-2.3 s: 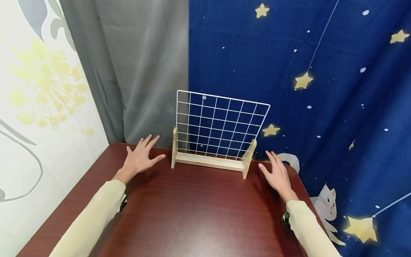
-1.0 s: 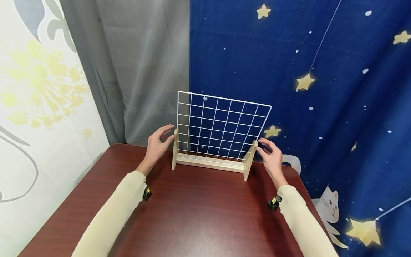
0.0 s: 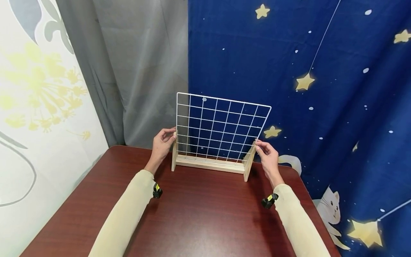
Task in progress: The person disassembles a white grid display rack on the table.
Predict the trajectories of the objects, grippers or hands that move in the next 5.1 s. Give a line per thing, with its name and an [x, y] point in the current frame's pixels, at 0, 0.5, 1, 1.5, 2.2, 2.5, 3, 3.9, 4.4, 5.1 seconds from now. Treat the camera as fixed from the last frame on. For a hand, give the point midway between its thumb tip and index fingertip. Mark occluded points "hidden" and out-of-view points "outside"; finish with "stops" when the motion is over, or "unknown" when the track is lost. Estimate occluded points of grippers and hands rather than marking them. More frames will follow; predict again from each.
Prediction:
left hand: [172, 133] [171, 134] [169, 139] [167, 145] [164, 148] stops
right hand: [253, 144] [253, 144] [253, 145] [252, 144] [251, 145] [250, 145] [250, 145] [231, 139] [213, 139] [203, 135]

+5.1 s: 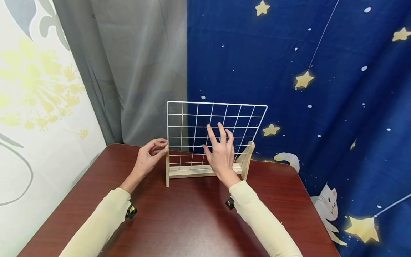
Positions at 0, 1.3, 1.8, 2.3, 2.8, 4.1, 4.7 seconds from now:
white wire grid panel: [214, 137] [214, 137] [215, 134] [215, 130] [216, 124] [218, 107] [224, 101]
right hand: [201, 135] [203, 130] [204, 128] [204, 122] [205, 117] [207, 98] [213, 91]

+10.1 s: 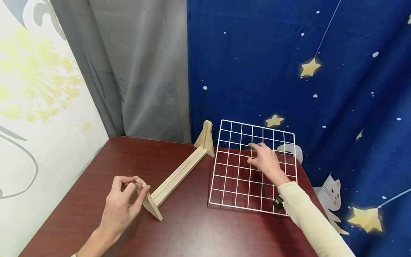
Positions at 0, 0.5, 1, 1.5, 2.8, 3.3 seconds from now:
white wire grid panel: [253, 166] [246, 174] [244, 177] [242, 181] [239, 180] [239, 181]
wooden rack base: [181, 173] [180, 175] [179, 173] [182, 173] [189, 168] [190, 168]
left hand: [139, 192] [142, 195] [147, 196] [161, 199] [179, 197] [178, 196]
right hand: [246, 151] [237, 160] [235, 163] [233, 167] [228, 167] [229, 168]

